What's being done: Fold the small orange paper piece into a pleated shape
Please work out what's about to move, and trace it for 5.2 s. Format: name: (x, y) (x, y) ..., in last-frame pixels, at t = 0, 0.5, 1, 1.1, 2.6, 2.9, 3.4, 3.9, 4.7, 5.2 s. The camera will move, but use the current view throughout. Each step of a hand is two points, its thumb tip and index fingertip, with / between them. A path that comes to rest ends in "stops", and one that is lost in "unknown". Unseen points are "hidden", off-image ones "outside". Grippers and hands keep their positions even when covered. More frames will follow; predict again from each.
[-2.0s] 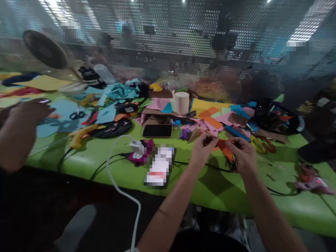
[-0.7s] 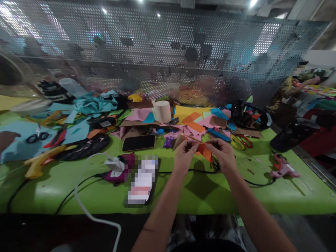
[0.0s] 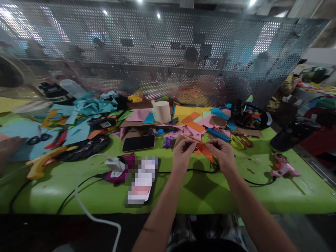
small orange paper piece: (205, 150) (204, 149) (203, 150) (203, 149) (202, 151) (202, 151) (204, 151) (211, 146) (215, 146) (214, 147)
left hand: (197, 143)/(195, 143) (196, 142)/(193, 144) (198, 144)/(196, 143) (198, 144)/(196, 143) (199, 144)/(197, 145) (199, 144)/(196, 145) (198, 143)/(196, 145) (201, 138)/(201, 139) (206, 142)/(206, 141) (205, 143)/(206, 142)
right hand: (206, 144)/(207, 144) (206, 144)/(207, 144) (205, 145)/(206, 143) (205, 145)/(206, 144) (204, 145)/(204, 146) (204, 146)/(205, 145) (204, 146)/(205, 145) (209, 140)/(210, 140) (214, 141)/(214, 142) (213, 142)/(213, 142)

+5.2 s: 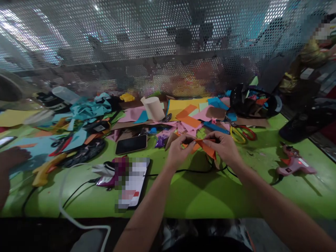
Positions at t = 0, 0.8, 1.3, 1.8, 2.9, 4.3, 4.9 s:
small orange paper piece: (206, 146) (207, 148) (204, 148) (201, 148) (195, 142) (204, 142) (205, 144)
left hand: (195, 142)/(196, 141) (197, 143)/(198, 140) (198, 143)/(199, 142) (196, 142)/(197, 141) (192, 139)/(190, 136) (201, 146)/(201, 144) (201, 146)/(202, 145)
right hand: (203, 141)/(204, 140) (203, 142)/(205, 141) (201, 143)/(203, 142) (201, 142)/(204, 142) (200, 148)/(197, 135) (205, 138)/(208, 140) (205, 138)/(209, 140)

